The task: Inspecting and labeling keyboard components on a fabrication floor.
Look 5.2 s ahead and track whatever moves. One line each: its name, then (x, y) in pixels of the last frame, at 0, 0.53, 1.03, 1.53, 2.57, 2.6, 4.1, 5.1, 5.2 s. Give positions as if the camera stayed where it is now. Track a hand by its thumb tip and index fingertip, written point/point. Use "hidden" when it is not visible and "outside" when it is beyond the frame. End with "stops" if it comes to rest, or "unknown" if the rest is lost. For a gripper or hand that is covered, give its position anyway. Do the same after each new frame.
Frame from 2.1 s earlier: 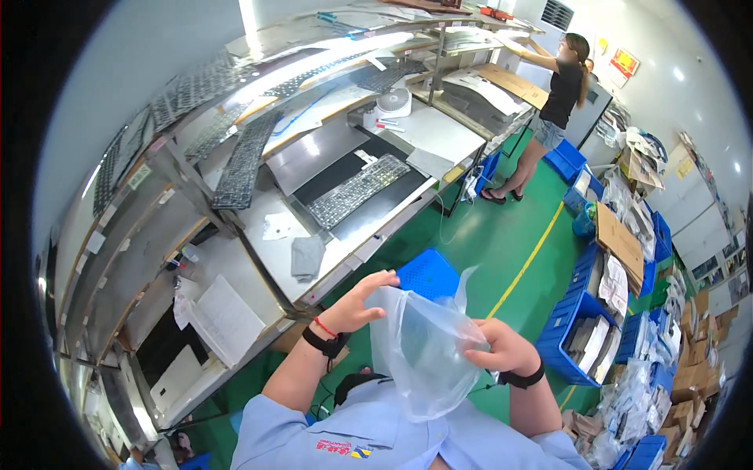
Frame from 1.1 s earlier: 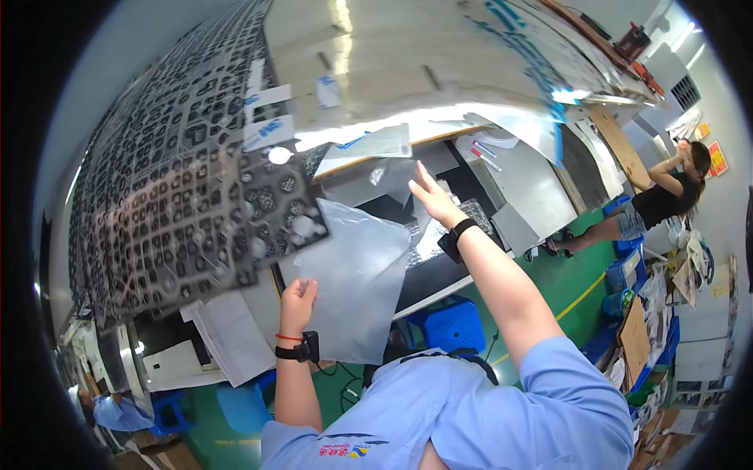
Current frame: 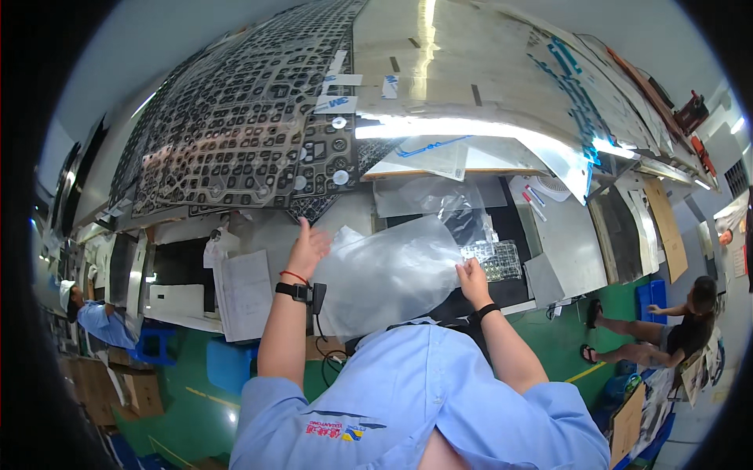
large translucent plastic bag: (388, 273) (396, 276) (416, 246) stops
shiny keyboard membrane stack: (344, 174) (342, 169) (382, 274) (389, 262) (417, 288) (418, 287) (422, 261) stops
black dotted keyboard sheets: hidden hidden hidden hidden hidden hidden (447, 222) (461, 228) (459, 228)
left hand: (302, 219)/(319, 223) (293, 206)/(290, 198) (299, 293)/(300, 285) (322, 284)/(317, 276) (408, 107)/(420, 124) (412, 107)/(424, 126) (374, 253)/(379, 237) (422, 232)/(426, 226) (418, 228)/(422, 223)
right hand: (457, 265)/(465, 268) (463, 262)/(475, 247) (465, 244)/(450, 241) (441, 275)/(444, 267) (484, 279)/(493, 273) (484, 280)/(492, 274) (506, 214)/(500, 200) (482, 259)/(478, 241) (481, 260)/(477, 243)

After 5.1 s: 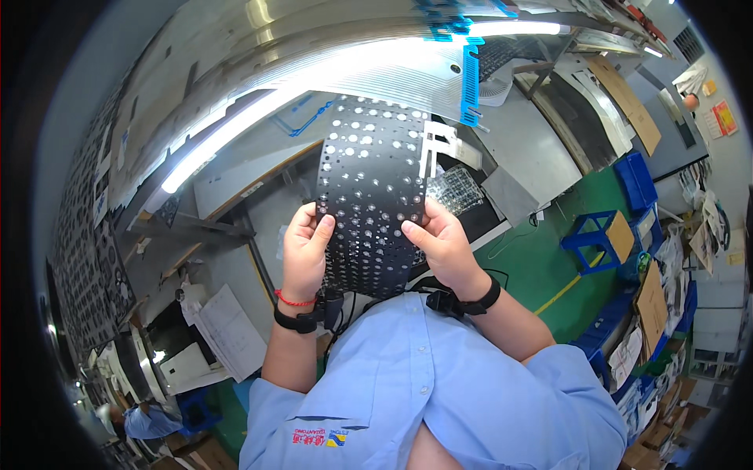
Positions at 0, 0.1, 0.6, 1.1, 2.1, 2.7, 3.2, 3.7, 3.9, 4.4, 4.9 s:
black dotted keyboard sheets: (372, 194) (369, 194) (363, 198) (372, 215) (385, 184) (354, 250) (348, 264) (346, 296) (353, 305) (371, 262) (377, 259)
left hand: (331, 216)/(334, 207) (324, 215)/(329, 206) (288, 220)/(286, 200) (270, 223)/(269, 200) (355, 207)/(334, 166) (309, 267)/(297, 241) (273, 281)/(278, 274) (276, 337)/(278, 327) (290, 346)/(289, 334) (300, 301)/(296, 295) (310, 285)/(304, 282)
right hand: (408, 221)/(397, 200) (409, 222)/(398, 203) (438, 206)/(421, 189) (460, 189)/(438, 170) (399, 217)/(395, 184) (411, 252)/(400, 243) (412, 242)/(406, 233) (400, 251)/(389, 246) (403, 262)/(393, 255) (411, 232)/(406, 226) (431, 230)/(445, 210)

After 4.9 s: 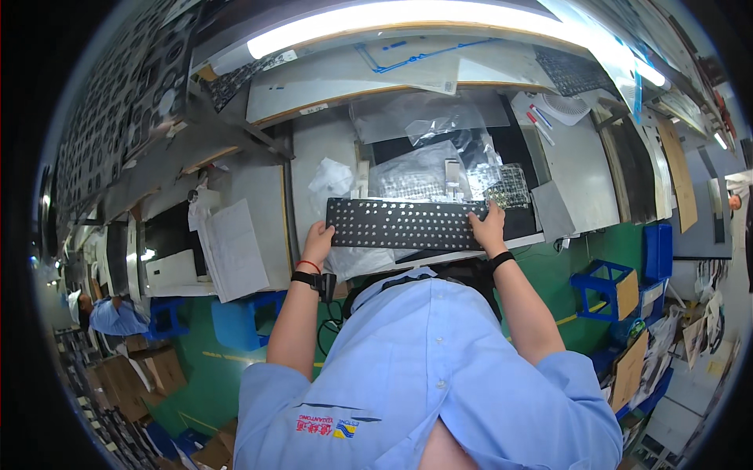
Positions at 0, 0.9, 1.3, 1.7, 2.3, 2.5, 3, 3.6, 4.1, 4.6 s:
shiny keyboard membrane stack: (388, 199) (400, 197) hidden hidden hidden hidden hidden hidden (443, 205) hidden
black dotted keyboard sheets: (406, 224) (399, 207) (411, 222) (413, 220) (408, 206) (406, 200) (402, 241) (407, 221) (412, 205) hidden
shiny keyboard membrane sheet: (233, 82) (233, 82) (285, 124) (335, 166) (397, 219) (401, 224) (420, 216) (414, 219) (418, 206) (413, 210)
left hand: (332, 227)/(326, 222) (333, 227)/(332, 221) (310, 193)/(308, 189) (218, 113)/(228, 108) (312, 227)/(318, 224) (320, 231)/(326, 228) (320, 226)/(325, 224) (322, 225)/(316, 217) (332, 216)/(332, 205) (336, 211)/(340, 204)
right hand: (470, 214)/(489, 201) (470, 216)/(474, 211) (476, 213)/(485, 205) (489, 212)/(499, 205) (478, 200)/(461, 197) (470, 225)/(468, 214) (485, 218)/(486, 210) (477, 216)/(484, 212) (488, 223)/(491, 216) (477, 207)/(487, 201)

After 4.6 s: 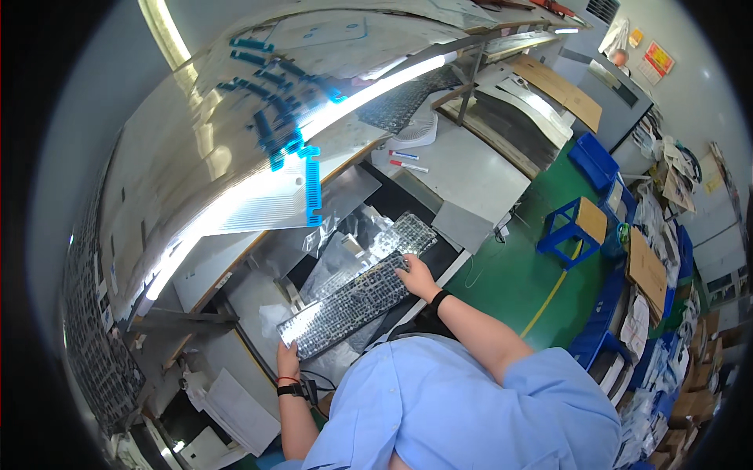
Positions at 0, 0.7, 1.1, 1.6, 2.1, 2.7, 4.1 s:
keyboard membrane with black dotted back: (400, 103) (404, 102) (413, 105) (375, 260) (377, 276) (336, 327) (341, 301)
left hand: (294, 342)/(295, 334) (276, 347)/(272, 343) (272, 332)/(272, 328) (316, 306)/(314, 294) (283, 340)/(284, 330) (275, 347)/(297, 336) (291, 342)/(290, 335)
right hand: (395, 272)/(401, 260) (394, 119)/(393, 130) (407, 143)/(403, 147) (358, 313)/(355, 305) (424, 251)/(420, 243) (350, 372)/(324, 339) (398, 281)/(402, 275)

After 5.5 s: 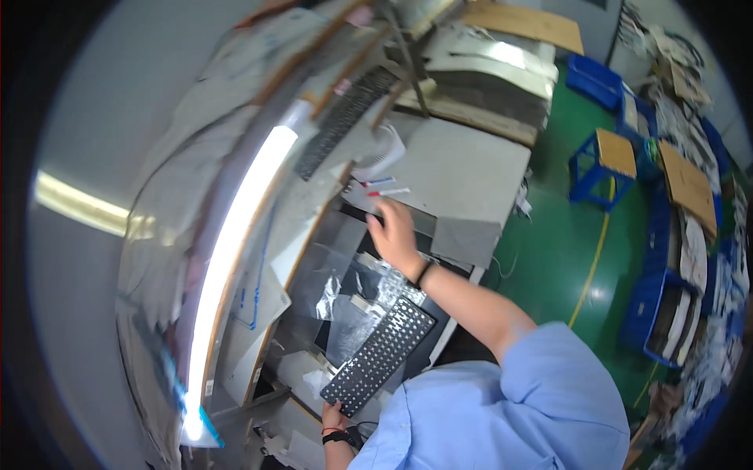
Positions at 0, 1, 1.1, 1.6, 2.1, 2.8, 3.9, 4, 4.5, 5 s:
keyboard membrane with black dotted back: (379, 356) (379, 342) (375, 343) (391, 346) (381, 340) stops
yellow note paper: hidden hidden hidden hidden hidden hidden (441, 343) (443, 346) (474, 353) (474, 354)
blue and black pen: hidden hidden hidden hidden hidden hidden (446, 327) (451, 325) (466, 337) (467, 333)
left hand: (339, 401)/(335, 393) (346, 393)/(344, 387) (345, 394)/(339, 387) (352, 404)/(343, 403) (453, 371)/(455, 367) (425, 365)/(433, 363) (446, 346)/(447, 344) (451, 348)/(451, 343) (463, 358)/(460, 353) (463, 354)/(468, 356)
right hand: (368, 223)/(373, 206) (426, 310)/(430, 300) (419, 309)/(424, 298) (422, 303)/(427, 288) (448, 300)/(440, 293) (417, 338)/(414, 332) (438, 341)/(435, 330) (445, 338)/(443, 334) (475, 345)/(476, 344) (472, 345)/(475, 344)

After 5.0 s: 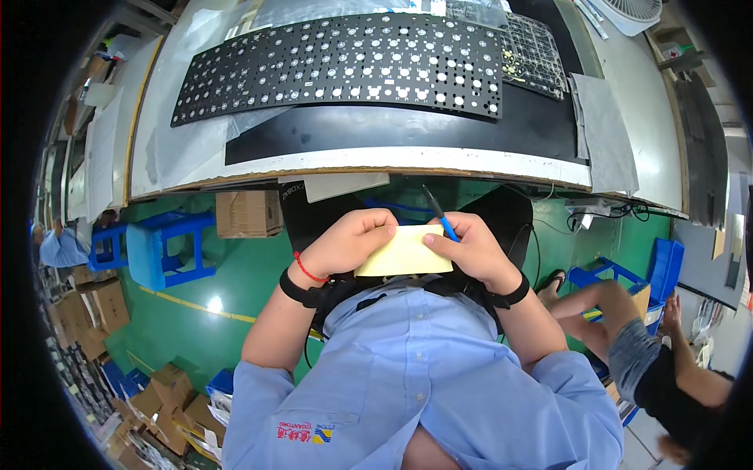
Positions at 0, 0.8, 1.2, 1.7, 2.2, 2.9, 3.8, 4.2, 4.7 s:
yellow note paper: (405, 251) (421, 224) (409, 239) (406, 239) (407, 257) (381, 236) (453, 159) (481, 161) (536, 159)
blue and black pen: (441, 216) (467, 238) (472, 270) (496, 215) (427, 225) (462, 225) (501, 183) (577, 146) (602, 137)
left hand: (394, 232)/(393, 243) (389, 251)/(388, 239) (388, 221)/(394, 216) (388, 223)/(385, 231) (399, 234)/(396, 237) (374, 204)/(382, 208) (427, 234)/(441, 192) (454, 219)/(473, 162) (514, 213)/(541, 170)
right hand: (424, 238)/(424, 242) (442, 243)/(434, 233) (443, 257)/(436, 257) (463, 222)/(452, 202) (414, 240)/(415, 233) (424, 238)/(423, 228) (472, 172)/(474, 151) (593, 135)/(581, 98) (584, 97)/(551, 122)

